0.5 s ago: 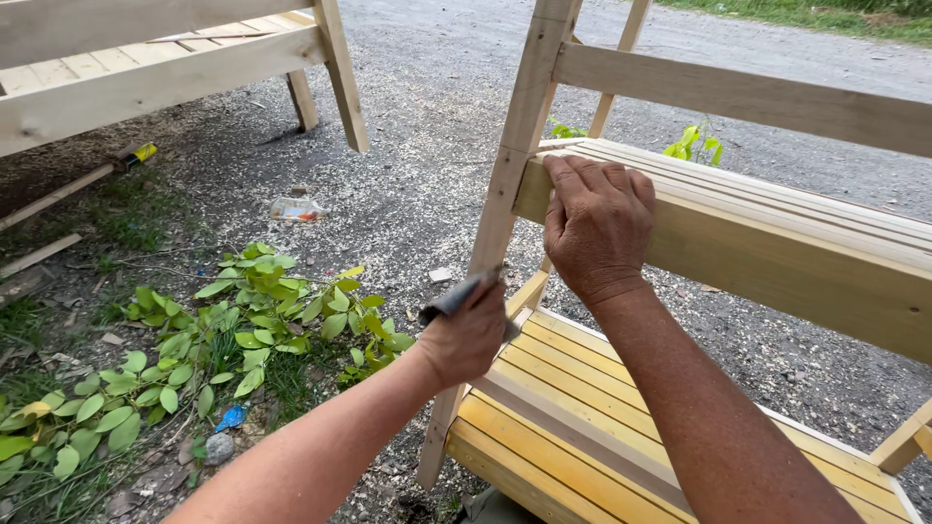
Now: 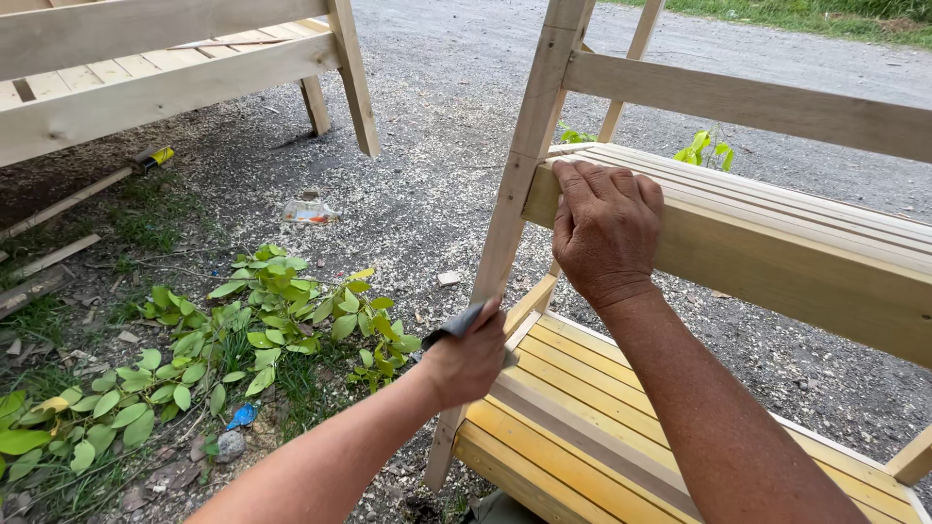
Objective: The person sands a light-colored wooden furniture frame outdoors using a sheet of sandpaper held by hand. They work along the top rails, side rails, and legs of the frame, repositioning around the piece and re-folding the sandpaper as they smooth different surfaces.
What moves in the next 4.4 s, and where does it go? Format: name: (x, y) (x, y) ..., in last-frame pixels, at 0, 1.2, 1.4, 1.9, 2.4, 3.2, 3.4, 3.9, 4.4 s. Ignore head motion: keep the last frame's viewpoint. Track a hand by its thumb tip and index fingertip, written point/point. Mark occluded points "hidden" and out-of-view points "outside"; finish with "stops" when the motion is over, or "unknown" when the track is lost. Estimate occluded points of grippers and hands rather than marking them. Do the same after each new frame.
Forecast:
dark folded sandpaper sheet: (462, 326) (484, 244) (476, 277) (472, 290) (467, 306) (492, 256) (491, 299) (492, 261) (521, 211)
left hand: (506, 344)/(492, 328) (526, 296)/(519, 294) (532, 302)/(525, 285) (522, 310)/(515, 298) (512, 329)/(505, 316) (511, 296)/(532, 259) (507, 309)/(502, 270) (518, 264)/(503, 221) (529, 223)/(517, 184)
right hand: (564, 195)/(560, 168) (578, 195)/(575, 164) (575, 196)/(575, 162) (571, 193)/(570, 163) (572, 194)/(574, 163) (567, 210)/(576, 162) (564, 213)/(577, 160) (569, 208)/(574, 158) (584, 202)/(577, 159)

